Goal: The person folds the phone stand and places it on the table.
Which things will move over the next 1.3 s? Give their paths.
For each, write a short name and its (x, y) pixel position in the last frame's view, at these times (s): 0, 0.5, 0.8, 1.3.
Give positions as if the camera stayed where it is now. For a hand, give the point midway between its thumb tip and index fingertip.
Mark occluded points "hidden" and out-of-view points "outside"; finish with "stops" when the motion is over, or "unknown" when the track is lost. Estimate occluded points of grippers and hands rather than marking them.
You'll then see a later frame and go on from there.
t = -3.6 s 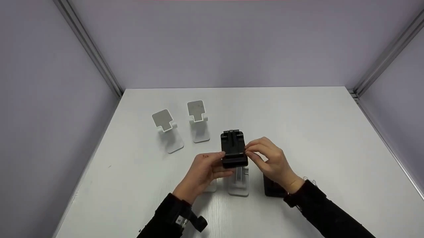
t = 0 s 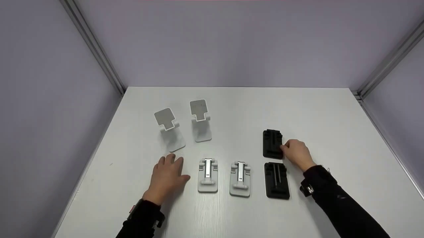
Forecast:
left hand: (184, 169) (184, 169) (184, 169) (190, 144)

